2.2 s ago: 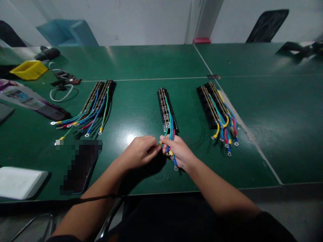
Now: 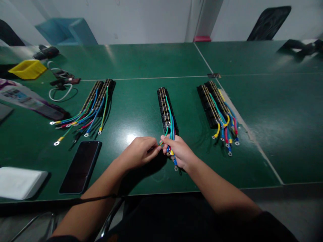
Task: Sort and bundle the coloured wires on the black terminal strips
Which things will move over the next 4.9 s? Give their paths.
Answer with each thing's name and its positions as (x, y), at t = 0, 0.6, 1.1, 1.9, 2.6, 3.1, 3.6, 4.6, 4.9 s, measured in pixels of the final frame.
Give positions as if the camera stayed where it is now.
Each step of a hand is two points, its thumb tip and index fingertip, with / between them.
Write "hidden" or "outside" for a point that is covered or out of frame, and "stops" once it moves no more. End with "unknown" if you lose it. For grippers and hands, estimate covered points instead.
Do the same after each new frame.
right hand: (161, 136)/(164, 141) (161, 136)/(164, 140) (162, 135)/(166, 141) (160, 138)/(165, 144) (159, 140)/(163, 146) (158, 139)/(164, 145) (158, 141)/(162, 147) stops

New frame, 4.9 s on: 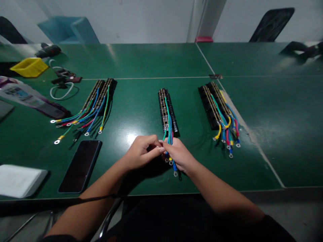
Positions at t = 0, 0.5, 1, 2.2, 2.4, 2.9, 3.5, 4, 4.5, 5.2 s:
left hand: (164, 148)/(158, 151) (163, 150)/(158, 151) (164, 150)/(158, 153) (163, 153)/(158, 158) (163, 154)/(158, 156) (163, 153)/(159, 155) stops
right hand: (157, 143)/(163, 147) (158, 142)/(162, 147) (158, 143)/(163, 148) (162, 137)/(166, 143) (163, 137)/(167, 143) stops

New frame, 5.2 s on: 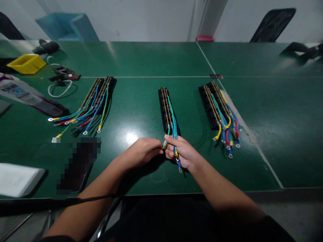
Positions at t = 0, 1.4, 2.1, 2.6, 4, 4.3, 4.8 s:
right hand: (164, 136)/(169, 142) (159, 140)/(164, 146) (156, 142)/(163, 148) (156, 143)/(162, 148) (162, 137)/(167, 141) stops

